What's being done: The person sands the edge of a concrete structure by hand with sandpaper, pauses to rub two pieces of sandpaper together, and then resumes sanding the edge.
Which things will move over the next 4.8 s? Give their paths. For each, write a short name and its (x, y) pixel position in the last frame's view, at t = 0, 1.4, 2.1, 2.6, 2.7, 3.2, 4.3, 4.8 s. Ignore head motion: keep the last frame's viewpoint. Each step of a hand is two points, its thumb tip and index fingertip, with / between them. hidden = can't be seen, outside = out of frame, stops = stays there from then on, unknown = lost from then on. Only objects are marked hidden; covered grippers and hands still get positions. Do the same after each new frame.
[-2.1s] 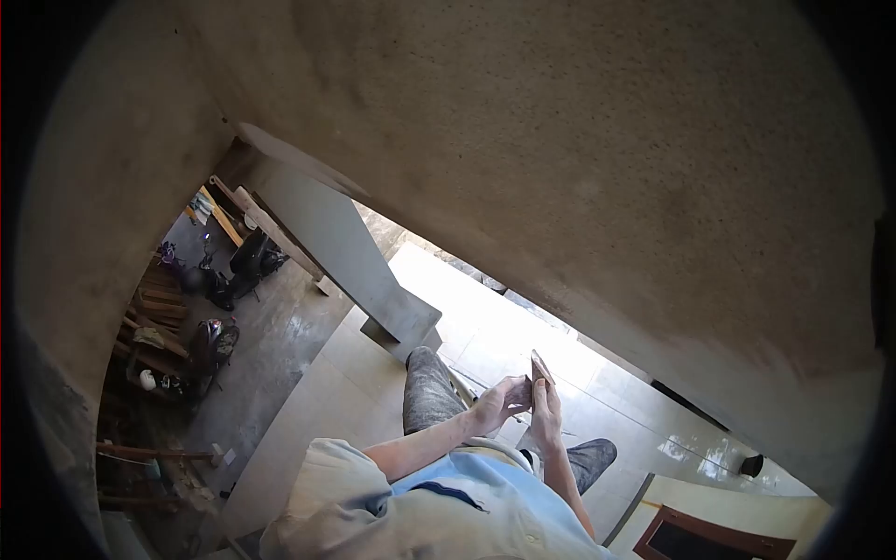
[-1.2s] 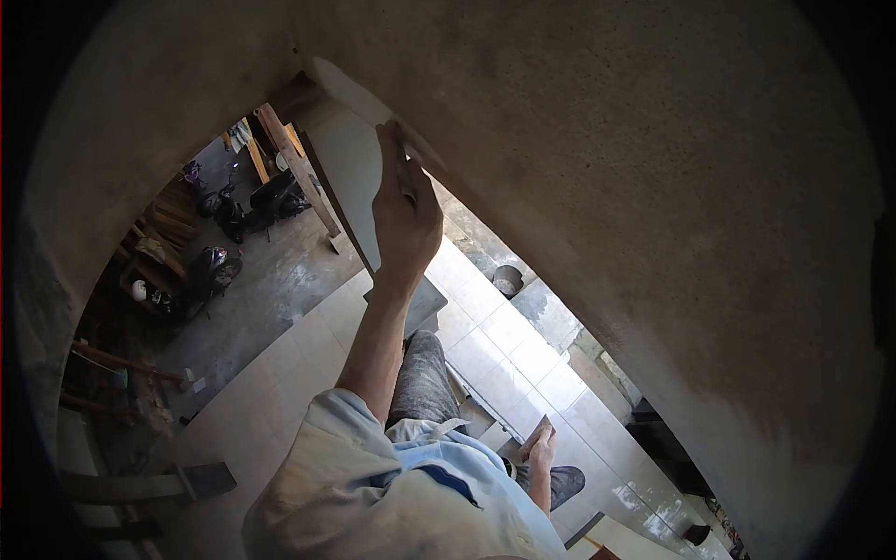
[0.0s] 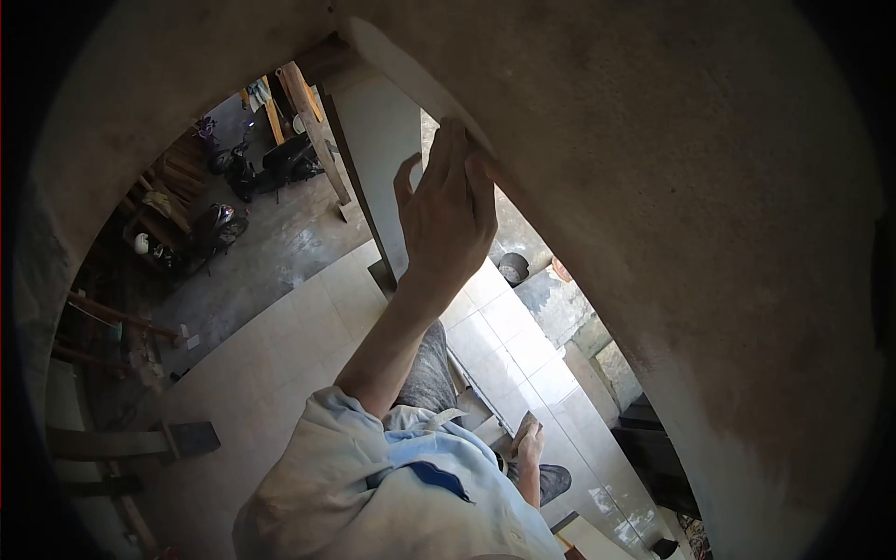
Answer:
worn piece of sandpaper: (463, 147) (479, 160) (480, 150) (490, 157) (447, 104) (456, 135) (427, 114) (430, 127)
left hand: (475, 159)/(462, 134) (492, 166)/(489, 142) (489, 150)/(479, 116) (495, 151)/(479, 125) (465, 105)/(451, 96) (462, 129)/(451, 116) (437, 109)/(431, 108) (439, 124)/(433, 109)

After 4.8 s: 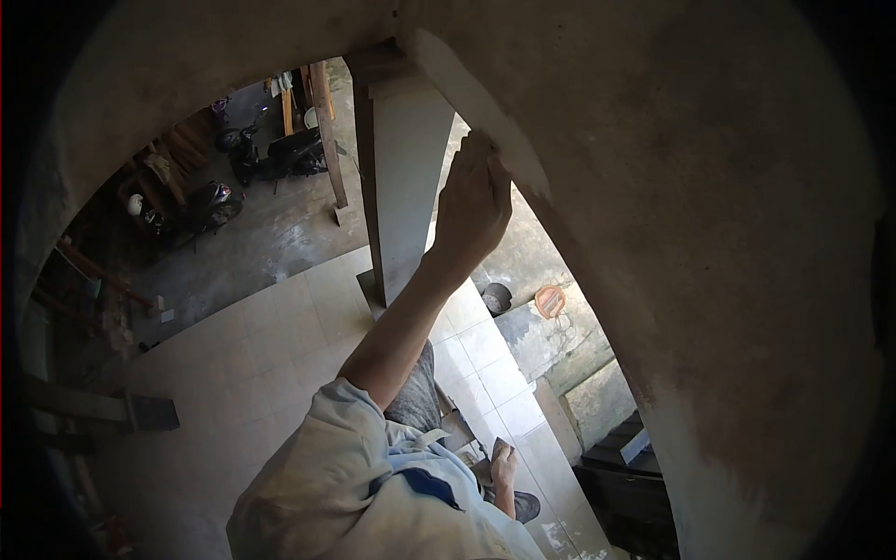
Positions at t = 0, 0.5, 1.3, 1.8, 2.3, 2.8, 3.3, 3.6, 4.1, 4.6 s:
worn piece of sandpaper: (489, 157) (470, 141) (461, 130) (479, 157) (462, 126) (481, 154) (439, 99) (437, 98) (443, 98) (438, 90)
left hand: (500, 157)/(493, 140) (479, 135)/(478, 126) (462, 126)/(490, 136) (480, 136)/(489, 126) (475, 123)/(458, 110) (486, 138)/(462, 105) (448, 89)/(451, 96) (446, 90)/(446, 92) (453, 92)/(439, 78) (438, 83)/(439, 76)

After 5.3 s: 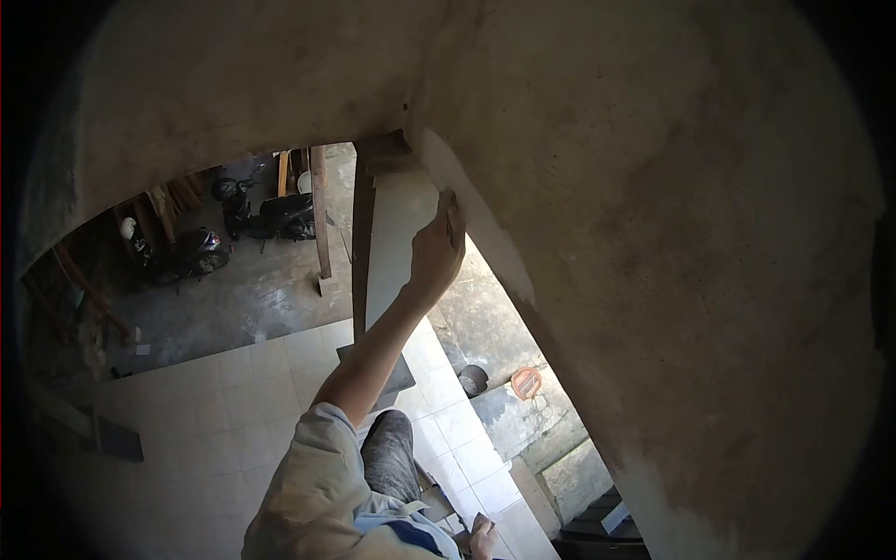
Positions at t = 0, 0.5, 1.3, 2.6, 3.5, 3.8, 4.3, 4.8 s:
worn piece of sandpaper: (451, 213) (444, 177) (457, 199) (532, 322) (540, 330) (529, 296) (548, 347) (545, 336)
left hand: (456, 206)/(446, 183) (453, 176)/(445, 178) (465, 198)/(453, 186) (545, 326)/(535, 286) (550, 344)/(534, 299) (543, 300)/(524, 259) (559, 364)/(546, 316) (555, 349)/(540, 301)

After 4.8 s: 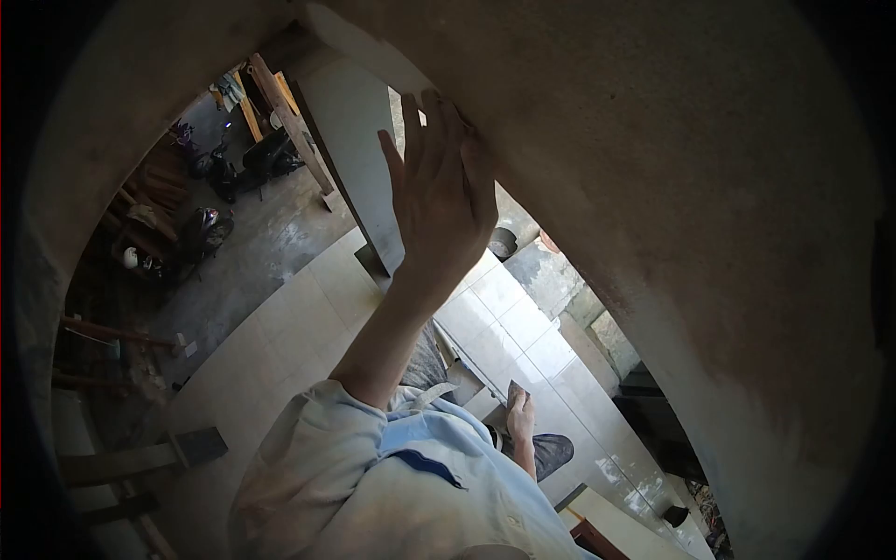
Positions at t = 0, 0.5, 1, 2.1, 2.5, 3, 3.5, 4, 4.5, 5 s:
worn piece of sandpaper: (462, 137) (397, 79) (394, 85) (389, 88) (379, 78) (374, 74) (415, 90) (394, 73) (352, 55) (364, 65)
left hand: (477, 148)/(445, 99) (405, 70)/(379, 57) (408, 82)/(386, 59) (394, 87)/(376, 62) (385, 71)/(381, 53) (378, 75)/(367, 55) (428, 107)/(412, 73) (405, 78)/(382, 49) (363, 45)/(364, 34) (371, 62)/(371, 50)

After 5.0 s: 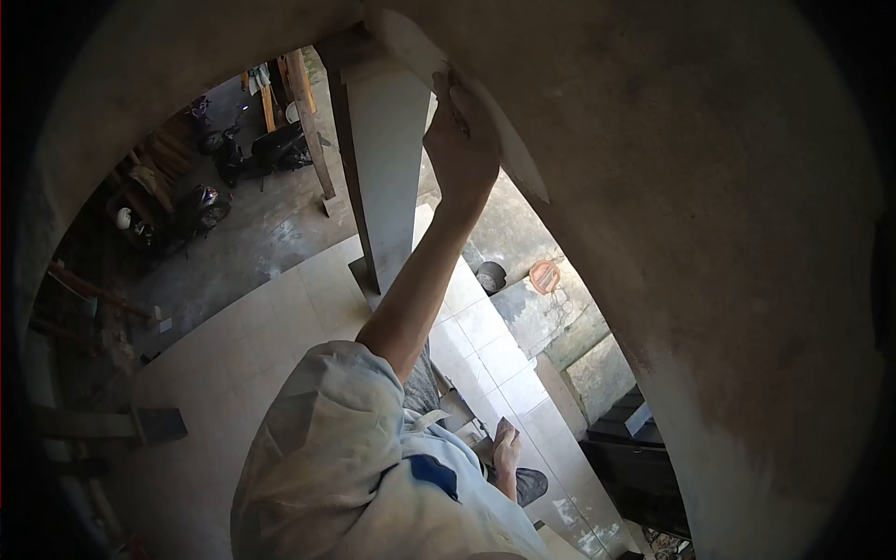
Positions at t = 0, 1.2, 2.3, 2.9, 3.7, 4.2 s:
worn piece of sandpaper: (454, 97) (437, 102) (519, 385) (517, 389) (524, 383) (526, 384)
folded brown sandpaper: (504, 431) (503, 431) (525, 412) (526, 378) (535, 370) (546, 384)
left hand: (467, 97)/(460, 82) (444, 93)/(447, 83) (516, 374)/(524, 379) (513, 374)/(520, 378) (529, 379)/(527, 380) (530, 379)/(541, 379)
right hand: (510, 429)/(502, 429) (512, 429)/(507, 426) (548, 405)/(540, 395) (546, 398)/(543, 384) (531, 397)/(535, 387) (556, 401)/(547, 380)

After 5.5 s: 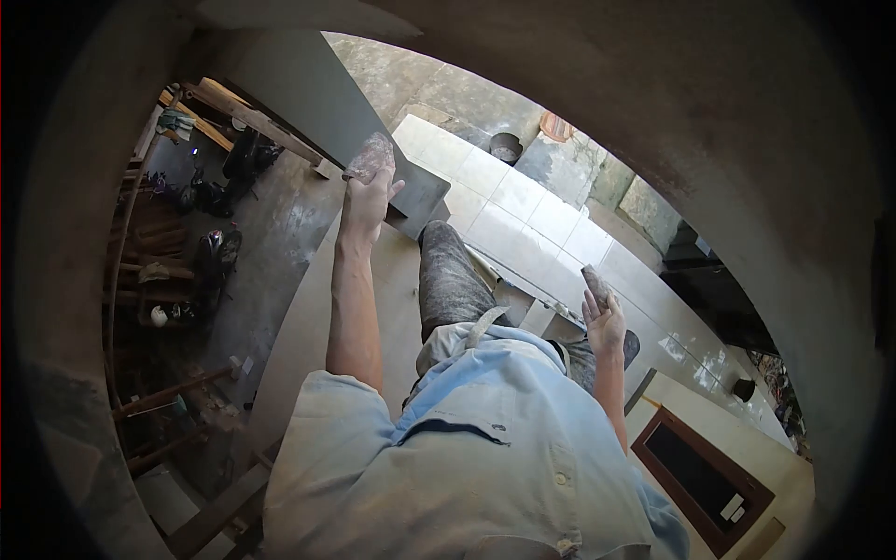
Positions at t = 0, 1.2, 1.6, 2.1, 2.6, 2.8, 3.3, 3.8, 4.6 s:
worn piece of sandpaper: (370, 158) (235, 32) (225, 28) (222, 26) (232, 30) (235, 28) (248, 35) (221, 25) (244, 39)
folded brown sandpaper: (595, 287) (557, 298) (562, 290) (553, 297) stops
left hand: (388, 166)/(387, 154) (233, 15)/(229, 10) (225, 11)/(223, 11) (242, 10)/(228, 15) (241, 21)/(219, 21) (249, 18)/(227, 20) (259, 33)/(239, 20) (236, 20)/(230, 26) (241, 32)/(263, 19)
right hand: (612, 294)/(605, 286) (577, 300)/(568, 294) (581, 291)/(577, 289) (561, 298)/(550, 297) (558, 296)/(546, 295) (558, 296)/(546, 295) (557, 297)/(545, 296) (562, 302)/(549, 302) (566, 301)/(554, 298)

